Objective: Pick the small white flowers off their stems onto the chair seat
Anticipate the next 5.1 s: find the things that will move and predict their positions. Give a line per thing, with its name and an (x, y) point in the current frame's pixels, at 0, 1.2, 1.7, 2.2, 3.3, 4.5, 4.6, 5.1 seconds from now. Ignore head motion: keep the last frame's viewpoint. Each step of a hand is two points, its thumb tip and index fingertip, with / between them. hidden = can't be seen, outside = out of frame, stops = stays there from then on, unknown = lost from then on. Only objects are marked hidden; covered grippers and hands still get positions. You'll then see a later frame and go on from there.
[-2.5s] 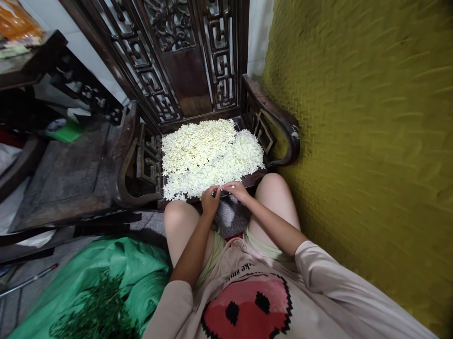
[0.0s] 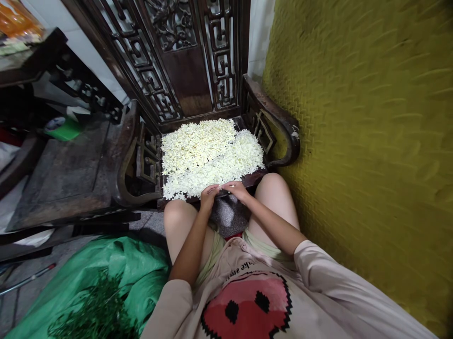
small bunch of white flowers: (220, 188) (219, 189) (219, 189) (233, 184) (221, 188) stops
left hand: (219, 187)/(219, 185) (219, 189)/(219, 189) (216, 188)/(216, 190) (198, 184)/(196, 182) (220, 188)/(221, 187) stops

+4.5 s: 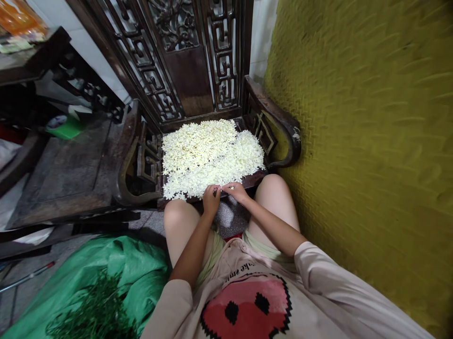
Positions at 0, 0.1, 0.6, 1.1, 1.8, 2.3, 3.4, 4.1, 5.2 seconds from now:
small bunch of white flowers: (221, 188) (221, 188) (221, 189) (221, 189) (232, 186) (226, 191) (223, 187) (228, 188) (224, 191)
left hand: (220, 188)/(221, 189) (220, 189)/(221, 190) (218, 188)/(219, 190) (218, 187)/(219, 190) (206, 183)/(206, 185) (216, 189)/(216, 190) (219, 188)/(218, 188) (208, 182)/(207, 185) (215, 187)/(212, 184)

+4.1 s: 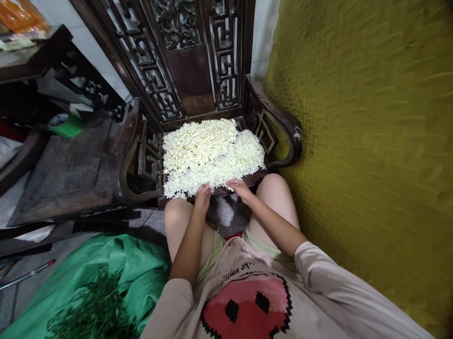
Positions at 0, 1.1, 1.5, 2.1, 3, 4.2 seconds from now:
left hand: (209, 181)/(208, 184) (216, 186)/(213, 183) (202, 180)/(192, 176) (223, 189)/(223, 188) stops

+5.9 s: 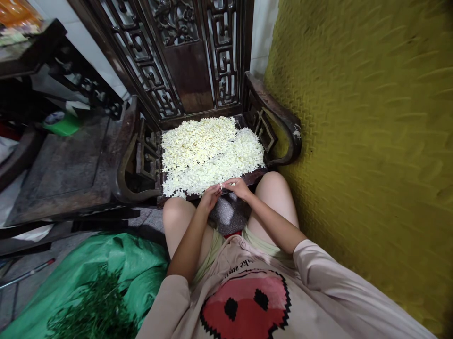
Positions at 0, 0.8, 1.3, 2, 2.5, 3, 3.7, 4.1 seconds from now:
small bunch of white flowers: (222, 186) (221, 186) (221, 187) (221, 187) (232, 184) (222, 189) (221, 187) (224, 185)
left hand: (220, 186)/(218, 186) (220, 185)/(221, 187) (219, 186)/(219, 188) (220, 187)/(220, 189) (205, 183)/(204, 184) (219, 186)/(217, 186) (218, 187)/(219, 183) unknown
right hand: (223, 185)/(221, 185) (223, 185)/(222, 185) (222, 186)/(222, 187) (222, 187)/(222, 188) (230, 180)/(230, 182) (223, 187)/(222, 187) (221, 188)/(222, 186) (221, 187)/(226, 184)

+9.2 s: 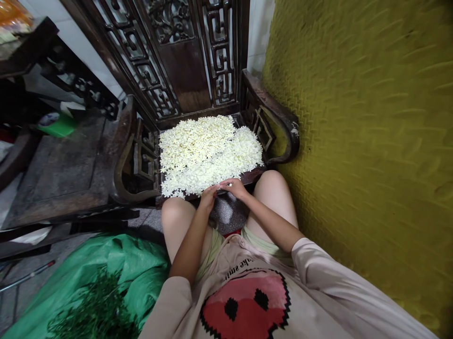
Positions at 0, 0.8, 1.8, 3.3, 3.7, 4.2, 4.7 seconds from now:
left hand: (219, 185)/(218, 187) (217, 183)/(217, 186) (218, 183)/(218, 186) (195, 177)/(197, 178) (222, 188)/(222, 186) stops

